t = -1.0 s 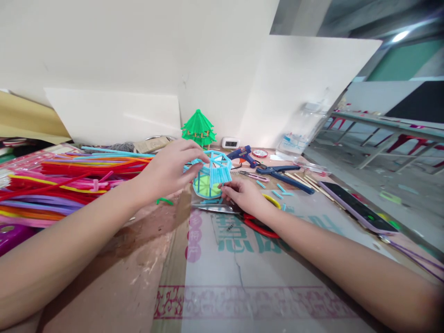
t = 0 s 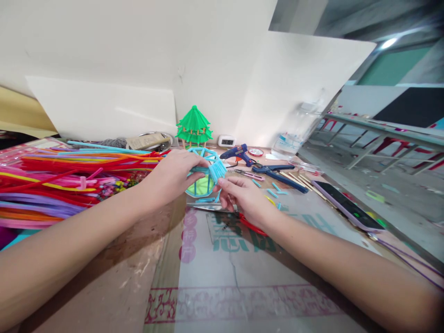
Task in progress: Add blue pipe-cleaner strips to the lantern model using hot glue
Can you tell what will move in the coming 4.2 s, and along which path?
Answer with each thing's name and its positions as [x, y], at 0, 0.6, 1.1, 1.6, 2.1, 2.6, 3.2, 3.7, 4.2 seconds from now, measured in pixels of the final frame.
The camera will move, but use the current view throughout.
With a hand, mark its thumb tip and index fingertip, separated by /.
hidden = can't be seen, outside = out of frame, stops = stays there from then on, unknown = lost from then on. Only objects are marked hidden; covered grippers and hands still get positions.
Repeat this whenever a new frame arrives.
left hand: [203, 172]/[206, 168] [205, 176]/[211, 169] [205, 176]/[212, 170] [209, 177]/[215, 172] [208, 177]/[214, 172] [204, 185]/[207, 158] [203, 189]/[207, 159] [205, 193]/[205, 169] [202, 186]/[201, 177]
right hand: [215, 180]/[215, 193] [213, 183]/[216, 196] [214, 180]/[217, 189] [214, 181]/[222, 192] [218, 176]/[221, 192] [223, 173]/[224, 191] [232, 165]/[231, 176] [262, 168]/[259, 170] [240, 159]/[246, 151]

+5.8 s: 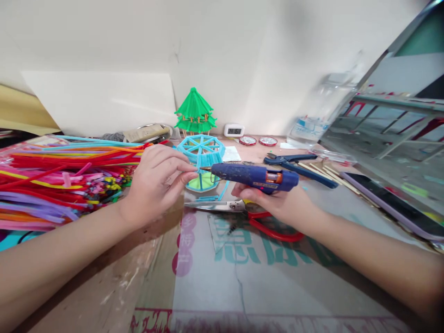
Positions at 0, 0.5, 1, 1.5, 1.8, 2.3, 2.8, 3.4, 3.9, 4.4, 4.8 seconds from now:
left hand: [194, 174]/[192, 174] [194, 175]/[193, 174] [195, 175]/[193, 174] [194, 175]/[193, 175] [195, 175]/[193, 174] [195, 175]/[192, 175] [194, 174]/[193, 173] [195, 175]/[194, 175] [193, 169]/[200, 156] [186, 165]/[200, 155] [186, 165]/[199, 155]
right hand: [235, 190]/[238, 193] [233, 192]/[244, 191] [237, 188]/[248, 192] [235, 189]/[246, 192] [234, 192]/[243, 191] [232, 192]/[241, 190] [232, 191]/[240, 186] [232, 189]/[237, 186] [235, 187]/[242, 191] [234, 187]/[237, 185] [234, 188]/[237, 182]

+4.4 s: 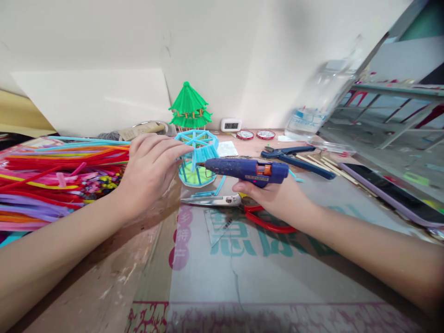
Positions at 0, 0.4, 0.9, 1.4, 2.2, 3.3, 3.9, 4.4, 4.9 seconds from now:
blue pipe-cleaner lantern model: [197, 158] [197, 159] [197, 158] [197, 158] [198, 159] [198, 158] [200, 158] [204, 162] [203, 165]
dark blue hot glue gun: [247, 169] [247, 170] [246, 173] [287, 127] [239, 137] stops
short blue pipe-cleaner strip: hidden hidden hidden hidden hidden [190, 198] [191, 193] [176, 154] [212, 150]
left hand: [180, 161]/[193, 150] [180, 161]/[192, 150] [179, 161]/[190, 150] [181, 163]/[188, 147] [191, 171]/[170, 131] [185, 169]/[175, 144] [190, 158]/[192, 178] [165, 139]/[171, 158] [212, 132]/[204, 142]
right hand: [228, 181]/[231, 179] [227, 182]/[231, 176] [226, 185]/[230, 177] [269, 137]/[262, 158] [241, 143]/[246, 146] [224, 164]/[234, 184] [207, 186]/[198, 176] [215, 182]/[212, 183] [235, 164]/[230, 189]

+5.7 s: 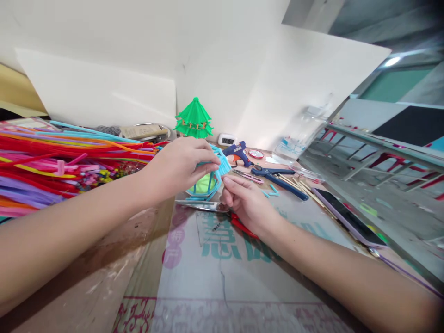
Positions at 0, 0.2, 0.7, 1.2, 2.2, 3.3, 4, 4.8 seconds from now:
left hand: [217, 167]/[218, 166] [216, 168]/[215, 168] [212, 169]/[217, 164] [215, 178]/[218, 167] [215, 178]/[217, 169] [215, 174]/[216, 176] [216, 174]/[216, 176] [214, 171]/[213, 174]
right hand: [222, 177]/[224, 188] [222, 176]/[224, 190] [220, 179]/[212, 193] [215, 182]/[214, 195] [212, 182]/[218, 197] [220, 178]/[224, 195] [223, 174]/[224, 196] [201, 204]/[203, 204]

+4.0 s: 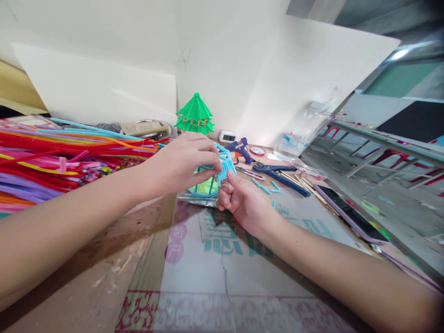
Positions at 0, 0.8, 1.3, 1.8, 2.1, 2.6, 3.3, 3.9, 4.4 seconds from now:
short blue pipe-cleaner strip: [219, 173] [216, 172] [214, 167] [217, 167] [216, 167] [200, 166] stops
left hand: [217, 171]/[218, 173] [216, 167]/[215, 171] [210, 144]/[212, 142] [207, 149]/[203, 142] [210, 170]/[207, 150] [196, 164]/[205, 148] [208, 164]/[205, 159] [208, 132]/[199, 142] [234, 171]/[231, 179]
right hand: [225, 170]/[226, 193] [203, 201]/[205, 201] [285, 139]/[275, 129] [269, 147]/[259, 164] [287, 125]/[277, 149] [286, 128]/[291, 138] [231, 172]/[236, 168] [228, 178]/[229, 176] [239, 176]/[239, 174]

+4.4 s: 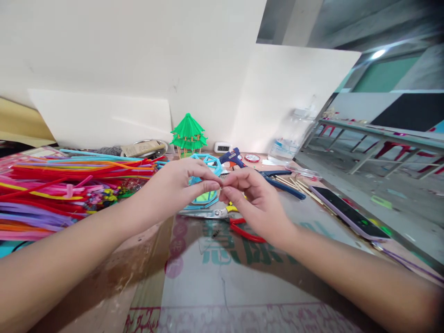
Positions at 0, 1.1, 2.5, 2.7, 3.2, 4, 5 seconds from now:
left hand: [221, 184]/[220, 191] [193, 155]/[185, 169] [172, 148]/[172, 145] [193, 161]/[188, 165] [195, 166]/[196, 163] [171, 189]/[169, 195] [185, 206]/[182, 209]
right hand: [225, 188]/[225, 186] [229, 181]/[228, 179] [227, 184]/[224, 186] [233, 189]/[228, 194] [227, 186]/[225, 187] [243, 189]/[240, 191] [250, 183]/[249, 185]

